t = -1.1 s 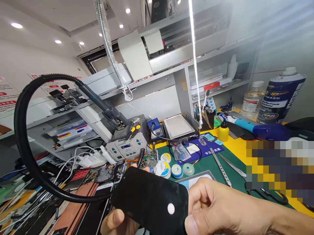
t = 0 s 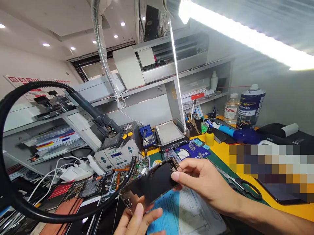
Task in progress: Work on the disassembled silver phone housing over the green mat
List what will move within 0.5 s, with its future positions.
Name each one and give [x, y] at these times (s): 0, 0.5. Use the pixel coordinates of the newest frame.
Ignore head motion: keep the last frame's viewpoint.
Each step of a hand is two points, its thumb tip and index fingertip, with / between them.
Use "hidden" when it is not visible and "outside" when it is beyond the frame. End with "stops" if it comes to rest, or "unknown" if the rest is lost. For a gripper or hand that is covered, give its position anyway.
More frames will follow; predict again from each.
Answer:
phone screen assembly with black glass front and silver metal back: [150, 187] [158, 193]
right hand: [170, 175]/[177, 182] [172, 187]/[181, 187]

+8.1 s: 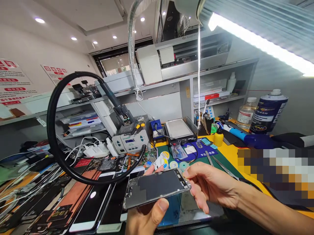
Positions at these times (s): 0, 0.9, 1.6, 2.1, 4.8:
phone screen assembly with black glass front and silver metal back: [156, 188] [153, 184] [153, 188] [157, 193] [167, 216]
left hand: [161, 197]/[151, 176] [157, 186]/[152, 173] [161, 190]/[153, 174] [169, 196]/[153, 176] unknown
right hand: [177, 170]/[188, 192] [188, 188]/[182, 184] [187, 192]/[181, 194] [186, 192]/[179, 195] [192, 205]/[190, 217]

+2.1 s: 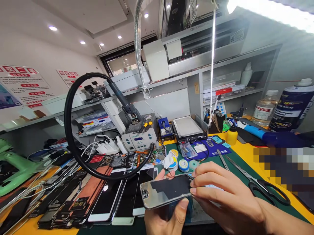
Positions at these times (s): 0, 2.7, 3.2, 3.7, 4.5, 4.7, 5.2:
phone screen assembly with black glass front and silver metal back: [168, 191] [180, 215] [183, 214] [181, 215] [183, 210] [187, 204] [191, 207]
right hand: [199, 192]/[192, 195] [207, 206]/[206, 218] [207, 204]/[204, 213] [199, 224]/[196, 213] [205, 205]/[201, 206] [209, 218]/[201, 217] [213, 218]/[214, 229]

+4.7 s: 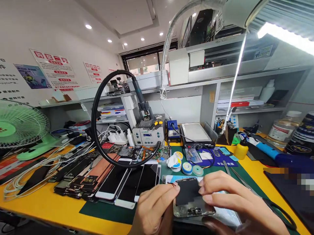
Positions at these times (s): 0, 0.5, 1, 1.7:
left hand: [173, 202]/[180, 191] [175, 202]/[184, 193] [170, 198]/[179, 188] [166, 190]/[176, 181]
right hand: [211, 212]/[206, 204] [216, 211]/[217, 215] [218, 226]/[217, 221] [205, 201]/[217, 218]

